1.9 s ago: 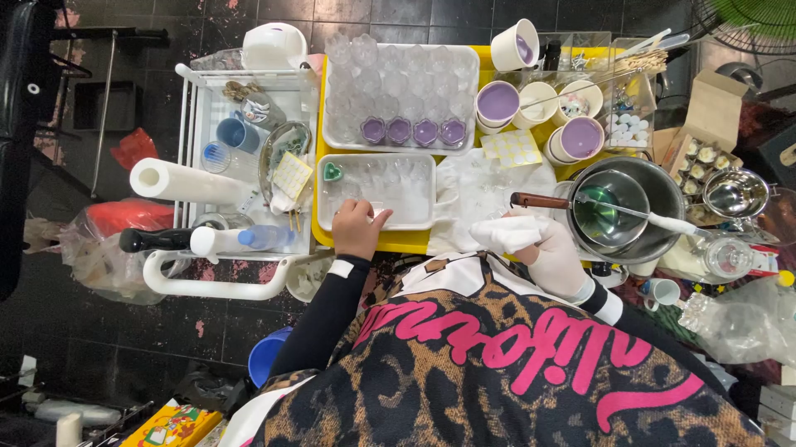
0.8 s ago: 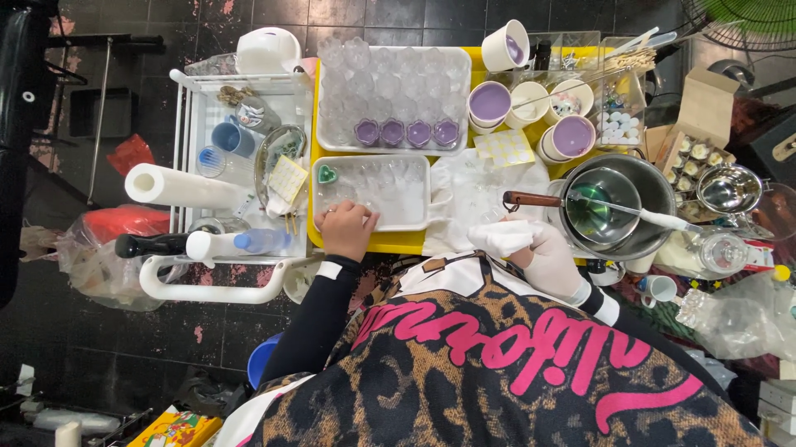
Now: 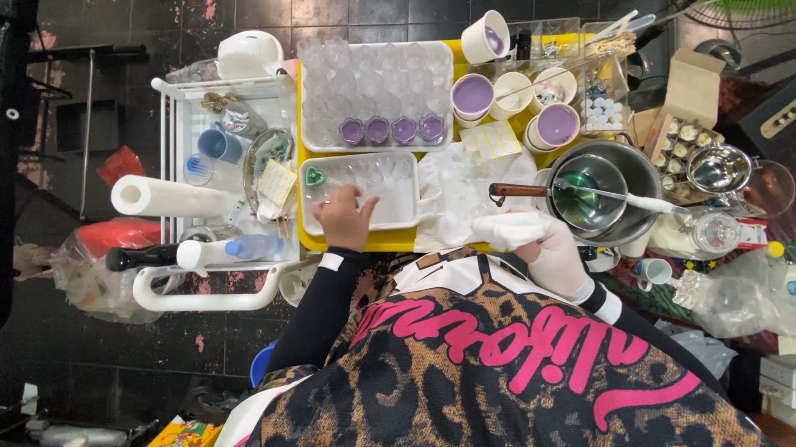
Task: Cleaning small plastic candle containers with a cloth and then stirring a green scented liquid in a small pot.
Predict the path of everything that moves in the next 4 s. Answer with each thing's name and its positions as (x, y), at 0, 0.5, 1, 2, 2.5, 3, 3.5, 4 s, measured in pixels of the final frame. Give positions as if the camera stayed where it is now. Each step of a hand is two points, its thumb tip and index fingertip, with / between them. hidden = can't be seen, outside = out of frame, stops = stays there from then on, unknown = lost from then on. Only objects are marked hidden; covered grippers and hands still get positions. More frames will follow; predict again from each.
white wiping cloth: (509, 230) (577, 222) (576, 225) (474, 205) (504, 212) (473, 249) (472, 227) (473, 237)
small clear plastic candle container: hidden hidden hidden (459, 224) (438, 216) (445, 231) (451, 224) (446, 236)
left hand: (378, 200)/(360, 195) (473, 225)/(486, 208) (479, 229)/(493, 210) (468, 238)/(454, 218) (446, 222)/(446, 190) (449, 251)/(444, 188) (449, 243)/(448, 199) (444, 260)/(433, 208)
right hand: (507, 237)/(497, 227) (577, 231)/(553, 214) (571, 232)/(546, 218) (483, 220)/(454, 223) (501, 224)/(482, 217) (477, 252)/(461, 228) (469, 249)/(453, 235) (469, 251)/(444, 242)

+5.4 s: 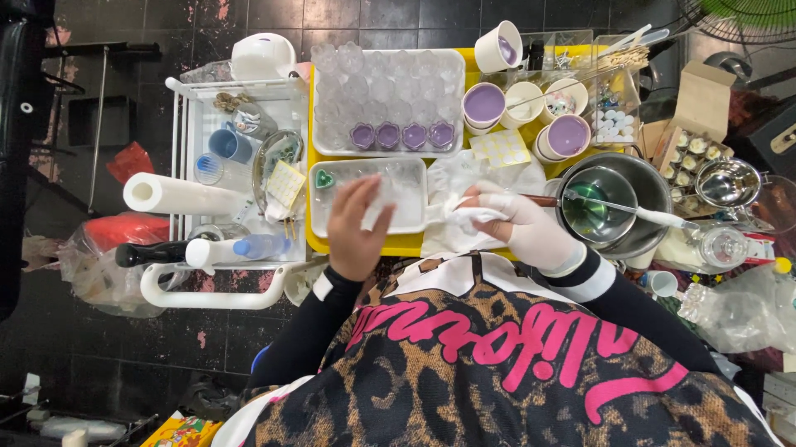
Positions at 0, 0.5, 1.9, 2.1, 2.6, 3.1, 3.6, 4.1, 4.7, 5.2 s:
white wiping cloth: (470, 217) (473, 221) (522, 221) (528, 223) (507, 205) (481, 218) (509, 195) (513, 204) (485, 215) (483, 235)
small clear plastic candle container: hidden hidden hidden hidden (457, 208) (461, 219) (474, 215) (468, 216) (465, 226) (469, 236)
left hand: (393, 206)/(379, 178) (394, 216)/(386, 203) (468, 229)/(480, 217) (469, 220)/(476, 217) (459, 224)/(447, 221) (465, 230)/(458, 205) (473, 232)/(466, 200) (468, 230)/(470, 196) (465, 253)/(455, 195) (475, 258)/(471, 224)
right hand: (473, 225)/(458, 216) (479, 232)/(462, 218) (527, 236)/(515, 217) (531, 238)/(517, 217) (509, 229)/(494, 218) (496, 228)/(469, 223) (525, 210)/(504, 211) (530, 222)/(506, 197) (499, 247)/(477, 230) (497, 242)/(477, 239)

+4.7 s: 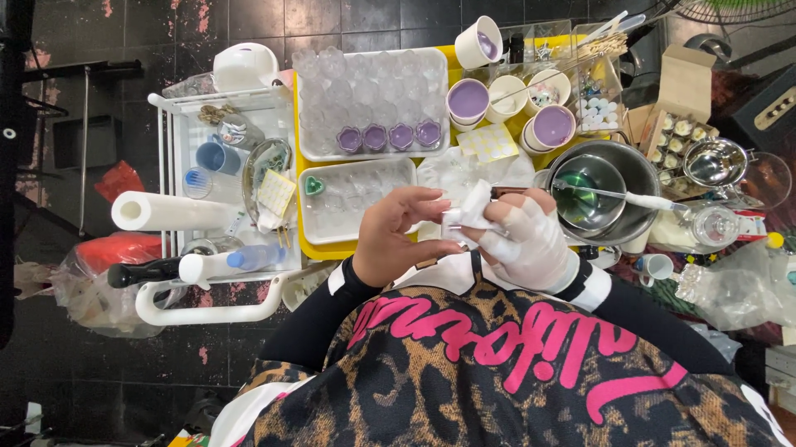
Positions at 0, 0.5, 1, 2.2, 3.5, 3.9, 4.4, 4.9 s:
white wiping cloth: (469, 214) (469, 233) (476, 221) (472, 233) (485, 225) (489, 227) (511, 218) (540, 220)
small clear plastic candle container: (450, 225) (454, 235) (445, 216) (452, 228) (388, 205) hidden hidden hidden
left hand: (452, 252)/(439, 195) (461, 257)/(454, 222) (446, 236)/(436, 189) (457, 252)/(456, 234) (397, 220)/(402, 210) (388, 209)/(395, 203) (424, 218)/(435, 212) (492, 228)/(503, 225)
right hand: (486, 245)/(461, 228) (483, 239)/(464, 238) (499, 226)/(484, 229) (486, 229)/(462, 230) (500, 229)/(479, 224) (503, 232)/(480, 226) (523, 223)/(505, 218) (564, 228)/(544, 215)

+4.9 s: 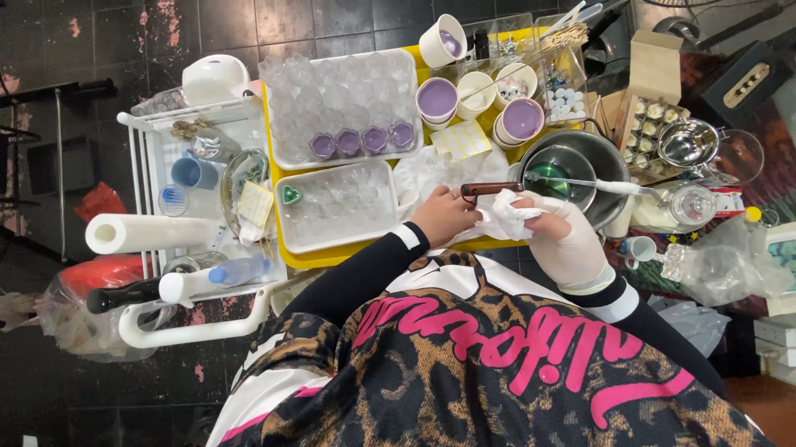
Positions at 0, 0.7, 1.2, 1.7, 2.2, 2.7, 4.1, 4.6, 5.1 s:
white wiping cloth: (507, 216) (436, 211) (416, 216) (434, 214) (429, 208) (432, 218) (431, 237) (444, 249) (446, 212)
small clear plastic candle container: hidden (395, 211) (397, 223) (405, 228) (411, 206) (419, 222) (409, 236) (428, 246) (411, 240)
left hand: (468, 225)/(478, 221) (401, 232)/(384, 212) (410, 240)/(391, 210) (417, 241)/(397, 180) (410, 214)/(399, 190) (423, 237)/(420, 206) (407, 244)/(408, 226) (424, 263)/(412, 251) (420, 262)/(384, 225)
right hand: (531, 222)/(511, 211) (449, 228)/(435, 199) (420, 231)/(411, 223) (468, 236)/(435, 221) (447, 236)/(419, 213) (442, 225)/(424, 213) (451, 237)/(418, 231) (455, 250)/(427, 238) (462, 234)/(441, 219)

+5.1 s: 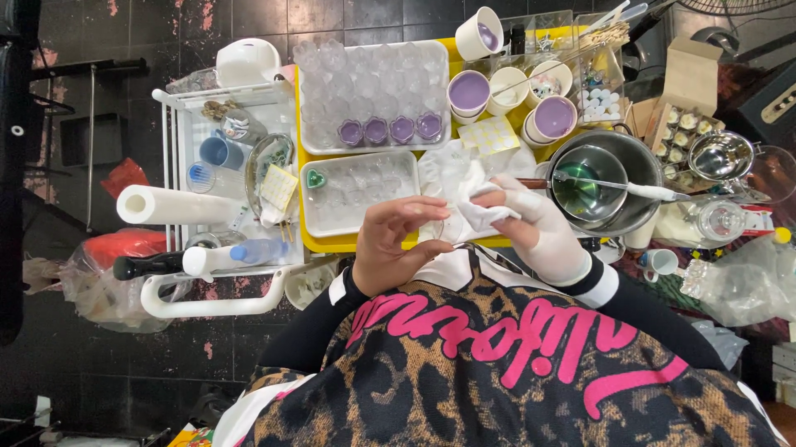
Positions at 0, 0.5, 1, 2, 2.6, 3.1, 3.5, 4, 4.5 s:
white wiping cloth: (479, 202) (481, 216) (498, 229) (495, 233) (508, 289) (501, 285) (503, 274) (479, 240) (495, 205)
small clear plastic candle container: (442, 228) (448, 250) (449, 252) (448, 259) (454, 252) (454, 251) (452, 247) (438, 231) (440, 230)
left hand: (447, 251)/(417, 211) (445, 271)/(413, 190) (449, 271)/(420, 220) (453, 287)/(428, 240) (459, 276)/(435, 228) (464, 270)/(437, 231) (461, 267)/(432, 228) (448, 253)/(412, 210) (452, 256)/(421, 212)
right hand: (493, 226)/(473, 209) (504, 241)/(475, 237) (545, 239)/(517, 247) (523, 241)/(501, 241) (515, 269)/(458, 251) (513, 261)/(465, 249) (517, 252)/(476, 242) (498, 236)/(493, 225) (517, 205)/(511, 185)

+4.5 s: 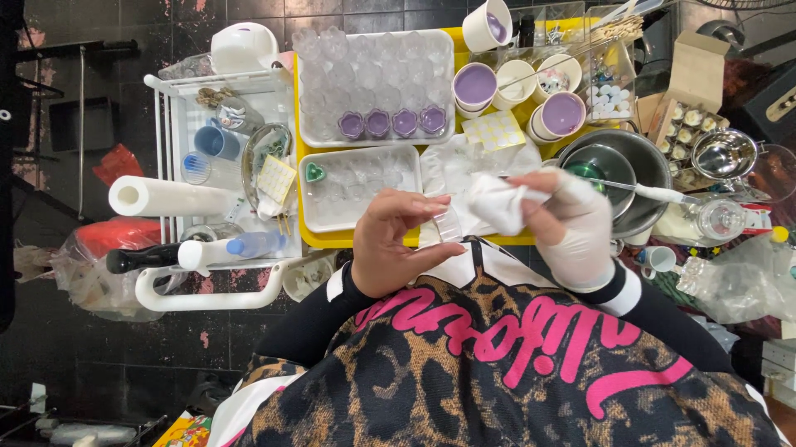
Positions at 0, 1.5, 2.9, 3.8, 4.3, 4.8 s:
white wiping cloth: (500, 202) (452, 207) (481, 223) (505, 211) (568, 212) (563, 214)
small clear plastic candle container: (444, 226) (442, 218) (321, 223) hidden hidden hidden
left hand: (456, 253)/(426, 208) (448, 236)/(442, 194) (345, 224)/(325, 230) (366, 208)/(343, 212) (492, 210)/(512, 206) (482, 213)/(500, 212)
right hand: (523, 202)/(517, 182) (463, 230)/(449, 218) (493, 238)/(483, 221) (514, 230)/(504, 214) (580, 227)/(571, 210) (576, 228)/(568, 212)

